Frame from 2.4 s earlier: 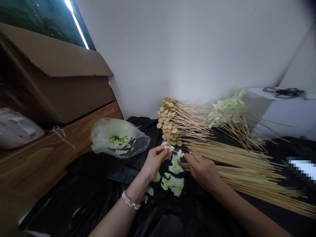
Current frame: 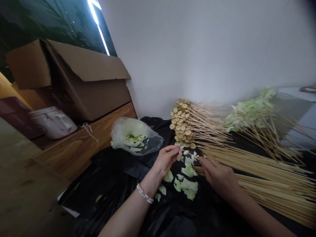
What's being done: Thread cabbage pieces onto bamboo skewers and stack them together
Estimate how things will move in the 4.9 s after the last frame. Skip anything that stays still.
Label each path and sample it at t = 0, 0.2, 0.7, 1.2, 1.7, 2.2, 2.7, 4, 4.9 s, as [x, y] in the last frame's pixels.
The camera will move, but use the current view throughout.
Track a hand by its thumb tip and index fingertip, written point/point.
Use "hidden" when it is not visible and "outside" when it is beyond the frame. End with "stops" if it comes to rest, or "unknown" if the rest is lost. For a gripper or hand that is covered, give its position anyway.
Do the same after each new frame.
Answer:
bamboo skewer with cabbage: [195, 157] [196, 157] [196, 157] [196, 158] [202, 155] [203, 155] [202, 156] [197, 155] [198, 156]
small pale cabbage piece: [194, 157] [195, 156] [194, 157] [194, 157] [198, 153] [199, 153] [198, 154] [194, 153] [195, 155]
left hand: [182, 148]/[180, 148] [182, 149]/[179, 146] [183, 150]/[176, 144] [185, 153]/[180, 146] [182, 149]/[179, 141] [182, 157]/[183, 154] [174, 148]/[172, 147] [182, 148]/[180, 146] [185, 151]/[181, 149]

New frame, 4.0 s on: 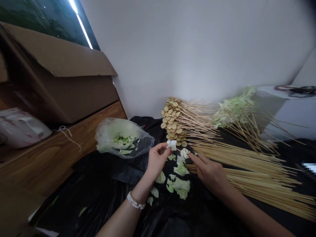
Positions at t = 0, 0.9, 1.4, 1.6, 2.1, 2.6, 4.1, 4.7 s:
bamboo skewer with cabbage: [188, 154] [189, 155] [189, 156] [190, 158] [190, 157] [195, 151] [189, 156] [190, 158]
small pale cabbage piece: [185, 153] [186, 154] [186, 156] [186, 156] [187, 156] [192, 149] [186, 155] [187, 157]
white cabbage piece: [172, 145] [175, 147] [176, 148] [177, 148] [180, 150] [186, 144] [181, 153] [182, 154]
light green cabbage piece: [181, 170] [181, 170] [181, 170] [181, 170] [181, 170] [181, 170] [174, 146] [177, 149]
left hand: [173, 148]/[171, 146] [176, 152]/[172, 149] [176, 153]/[173, 151] [177, 154]/[174, 151] [179, 156]/[178, 153] [183, 159]/[179, 145] [174, 150]/[175, 147] [174, 153]/[177, 145]
right hand: [198, 162]/[188, 154] [199, 163]/[190, 155] [197, 164]/[189, 158] [195, 162]/[189, 163] [194, 162]/[191, 165] [198, 156]/[194, 155] [193, 162]/[188, 158] [195, 163]/[189, 163]

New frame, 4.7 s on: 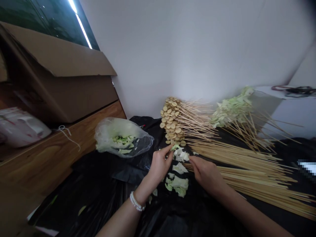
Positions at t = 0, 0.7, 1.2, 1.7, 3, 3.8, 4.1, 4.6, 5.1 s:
small pale cabbage piece: [185, 156] [187, 153] [189, 150] [189, 151] [183, 155] stops
light green cabbage piece: [176, 148] [178, 147] [180, 144] [180, 144] [175, 149] [177, 149] [177, 150] [177, 152] [179, 152]
small white cabbage piece: [180, 168] [180, 168] [179, 168] [180, 169] [170, 144] [173, 147] [172, 150] [174, 152] [175, 152]
left hand: [173, 152]/[175, 144] [175, 156]/[175, 138] [183, 171]/[186, 166] [180, 172]/[185, 167] [170, 148]/[170, 145] [171, 148]/[170, 146] [171, 149]/[170, 147] [173, 152]/[171, 149] [173, 150]/[172, 149]
right hand: [193, 162]/[188, 162] [194, 160]/[188, 158] [197, 157]/[191, 154] [196, 157]/[190, 154] [191, 161]/[184, 157] [193, 161]/[187, 156] [195, 161]/[188, 158] [193, 162]/[189, 164] [192, 160]/[187, 160]

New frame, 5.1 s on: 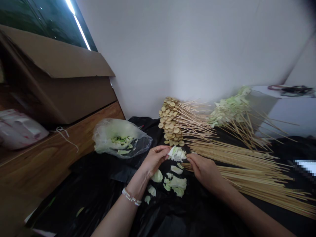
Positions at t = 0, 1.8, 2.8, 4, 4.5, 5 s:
bamboo skewer with cabbage: [185, 156] hidden [262, 71] stops
bamboo skewer with cabbage: hidden hidden [188, 168] [181, 151] [181, 154] [183, 155]
narrow white cabbage piece: [176, 170] [176, 170] [177, 170] [174, 151] [176, 150] [178, 150]
left hand: [171, 151]/[170, 149] [163, 144]/[162, 142] [177, 174]/[179, 170] [174, 152]/[177, 150] [176, 154]/[178, 150] [176, 154]/[176, 149]

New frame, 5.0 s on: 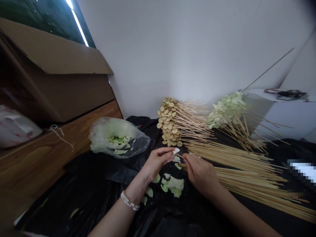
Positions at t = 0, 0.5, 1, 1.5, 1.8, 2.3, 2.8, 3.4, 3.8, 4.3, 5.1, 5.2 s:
bamboo skewer with cabbage: [181, 156] [181, 158] [179, 156] [185, 155] [188, 151] [189, 150] [180, 156] stops
narrow white cabbage piece: [176, 151] [177, 154] [172, 150] [181, 153] [184, 150] [186, 147] [178, 156] stops
large green cabbage piece: [175, 184] [175, 184] [175, 184] [175, 184] [175, 184] [167, 152] [165, 150] [171, 150] [166, 148] [166, 151] [170, 148] [171, 149]
left hand: [174, 154]/[174, 150] [175, 158]/[173, 155] [170, 152]/[169, 150] [181, 165]/[178, 157] [179, 194]/[179, 182] [168, 149]/[165, 148] [166, 148]/[164, 143] [173, 153]/[172, 146] [167, 149]/[163, 146] [170, 152]/[168, 149] [169, 148]/[167, 143] [168, 147]/[167, 144]
right hand: [187, 161]/[182, 157] [187, 163]/[182, 164] [189, 162]/[183, 163] [189, 160]/[184, 158] [192, 155]/[188, 152] [193, 155]/[188, 148] [188, 162]/[181, 157] stops

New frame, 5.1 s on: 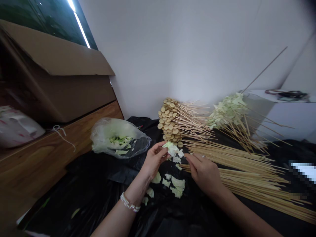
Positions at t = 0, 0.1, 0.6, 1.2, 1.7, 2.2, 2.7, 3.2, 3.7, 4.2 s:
bamboo skewer with cabbage: [183, 155] [184, 155] [184, 155] [184, 156] [184, 157] [182, 156] [188, 149] [186, 150] [184, 155] [184, 155]
large green cabbage piece: [171, 148] [172, 149] [172, 149] [171, 149] [174, 152] [174, 152] [178, 141] [176, 144] [173, 149] [174, 150]
small white cabbage scrap: [177, 159] [177, 159] [177, 159] [177, 159] [177, 159] [178, 159] [178, 159] [168, 148] [161, 143] [162, 144]
left hand: [170, 148]/[168, 143] [169, 147]/[168, 144] [168, 147]/[167, 146] [167, 149]/[167, 146] [172, 151]/[171, 149] [174, 153]/[171, 149] [180, 164]/[183, 162] [169, 151]/[166, 146] [162, 145]/[159, 144] [164, 146]/[161, 143]
right hand: [190, 160]/[184, 156] [190, 160]/[184, 156] [190, 159]/[185, 155] [190, 160]/[184, 157] [190, 161]/[184, 158] [187, 160]/[183, 158] [194, 154]/[190, 150] [193, 156]/[188, 153] [190, 159]/[185, 156] [191, 160]/[186, 156]

